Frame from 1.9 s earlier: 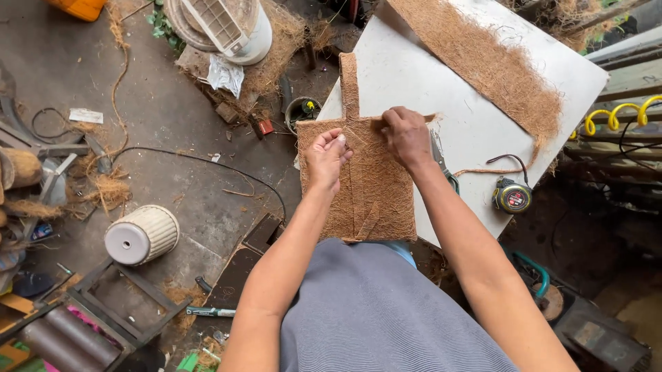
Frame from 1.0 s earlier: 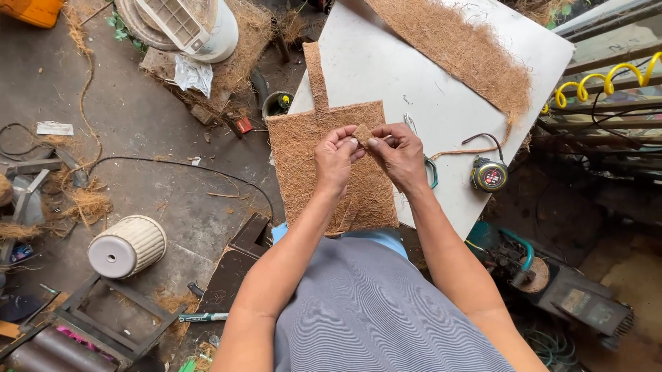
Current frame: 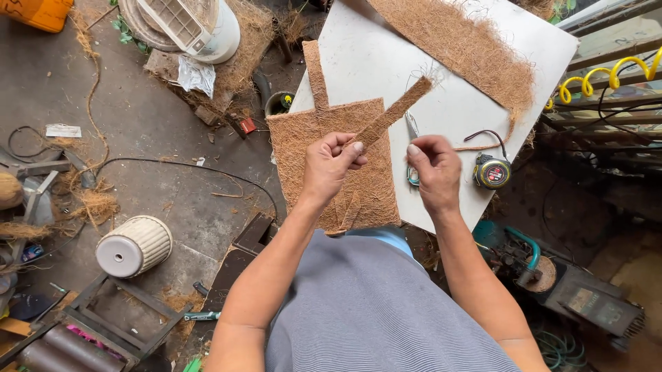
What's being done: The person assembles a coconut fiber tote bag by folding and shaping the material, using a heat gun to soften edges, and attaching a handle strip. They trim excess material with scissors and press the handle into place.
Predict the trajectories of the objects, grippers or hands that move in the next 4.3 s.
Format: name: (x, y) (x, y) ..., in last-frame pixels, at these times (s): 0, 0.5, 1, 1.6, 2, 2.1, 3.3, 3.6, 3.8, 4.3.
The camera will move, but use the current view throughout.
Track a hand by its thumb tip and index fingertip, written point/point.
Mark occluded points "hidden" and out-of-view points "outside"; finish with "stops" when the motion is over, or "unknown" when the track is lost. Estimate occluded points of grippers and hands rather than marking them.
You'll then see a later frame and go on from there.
short coconut fiber strip: (366, 135) (386, 150) (375, 142) (380, 141) (388, 149) (388, 149) (389, 146) (394, 155) (412, 156) (440, 142)
frayed coconut fiber strip end: (411, 97) (424, 114) (403, 115) (404, 119) (421, 128) (421, 128) (422, 108) stops
teal-handled scissors: (415, 150) (424, 151) (427, 151) (431, 189) (425, 184) (425, 184) (428, 151) stops
left hand: (360, 147)/(357, 137) (377, 152)/(377, 147) (372, 152)/(372, 150) (378, 147)/(377, 146) (392, 149)/(392, 147) (393, 149)/(393, 146) (383, 140)/(387, 138) (387, 152)/(389, 145) (411, 164)/(408, 149) (442, 148)/(435, 136)
right hand: (407, 146)/(408, 140) (388, 144)/(394, 150) (418, 172)/(429, 165) (424, 205)/(420, 201) (416, 201)/(413, 197) (416, 200)/(413, 196) (430, 174)/(436, 169) (425, 158)/(421, 160) (419, 148)/(415, 152) (447, 144)/(449, 138)

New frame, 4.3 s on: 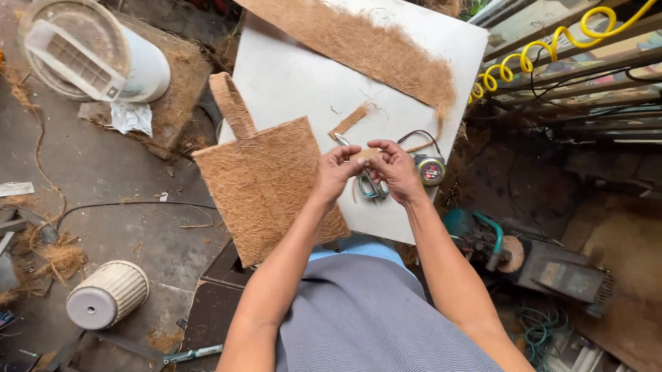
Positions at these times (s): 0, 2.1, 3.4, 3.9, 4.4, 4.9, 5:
short coconut fiber strip: (364, 156) (336, 113) (329, 116) (317, 123) (315, 132) (281, 161) (245, 164)
metal spray gun: hidden hidden (396, 154) (388, 169) (384, 161) (371, 171) (365, 174)
yellow coiled air hose: (533, 57) (536, 103) (459, 201) (460, 212) (450, 208) (442, 210) (441, 212)
left hand: (365, 162)/(359, 150) (327, 124)/(324, 122) (328, 132)/(323, 128) (313, 141)/(309, 135) (313, 147)/(307, 141) (275, 170)/(271, 164) (245, 177)/(244, 172)
right hand: (369, 157)/(373, 150) outside (398, 162)/(396, 142) (386, 178)/(384, 157) (383, 167)/(383, 151) (368, 181)/(366, 160) (364, 186)/(362, 165)

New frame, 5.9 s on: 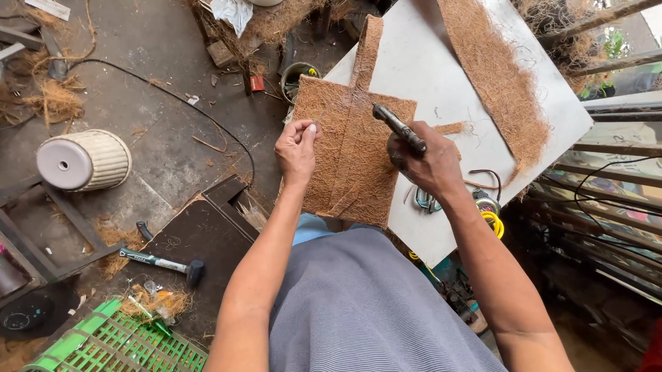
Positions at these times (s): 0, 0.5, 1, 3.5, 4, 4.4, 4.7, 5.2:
short coconut fiber strip: (314, 129) (322, 112) (339, 112) (453, 154) (365, 128) (359, 112) (355, 91) (356, 96)
metal spray gun: (400, 132) (395, 135) (438, 144) hidden hidden hidden hidden hidden
yellow coiled air hose: (491, 224) (484, 223) (498, 231) (626, 172) (584, 167) stops
left hand: (312, 128)/(311, 121) (314, 119)/(312, 114) (328, 118)/(325, 109) (435, 153)/(436, 149) (347, 128)/(350, 122) (336, 109)/(334, 92) (343, 95)/(346, 73) (344, 93)/(346, 92)
right hand: (392, 147)/(399, 138) (387, 146)/(394, 136) (431, 157)/(440, 140) outside (385, 129)/(387, 118) (378, 116)/(375, 114) (372, 98)/(373, 98) (371, 97)/(370, 96)

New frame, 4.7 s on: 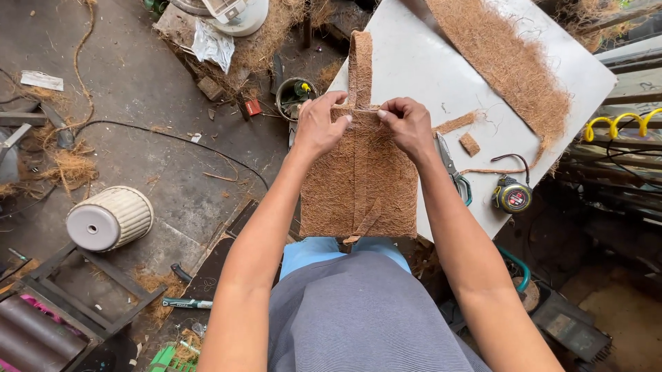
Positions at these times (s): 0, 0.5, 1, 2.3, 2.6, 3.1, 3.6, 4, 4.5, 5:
coconut fiber tote bag: (359, 174) (359, 174) (359, 174) (359, 174) (359, 174) (361, 176) (361, 176) (361, 180) (361, 183) (372, 182)
short coconut fiber strip: (360, 110) (361, 114) (364, 111) (361, 117) (362, 117) (364, 120) (364, 130) (359, 139) (367, 143) (383, 149)
left hand: (348, 117)/(346, 94) (349, 114)/(351, 113) (348, 111)/(352, 111) (347, 115)/(354, 101) (349, 116)/(356, 98) (350, 116)/(357, 99) (361, 139)/(351, 138) (363, 151)/(350, 150) (366, 146)/(354, 148) (384, 165)/(378, 143)
right hand: (379, 113)/(380, 113) (377, 111)/(376, 111) (374, 110)/(377, 104) (370, 112)/(367, 110) (373, 115)/(371, 117) (370, 123)/(372, 126) (371, 137)/(377, 138) (369, 138)/(381, 143) (372, 152)/(386, 151) (395, 150)/(405, 156)

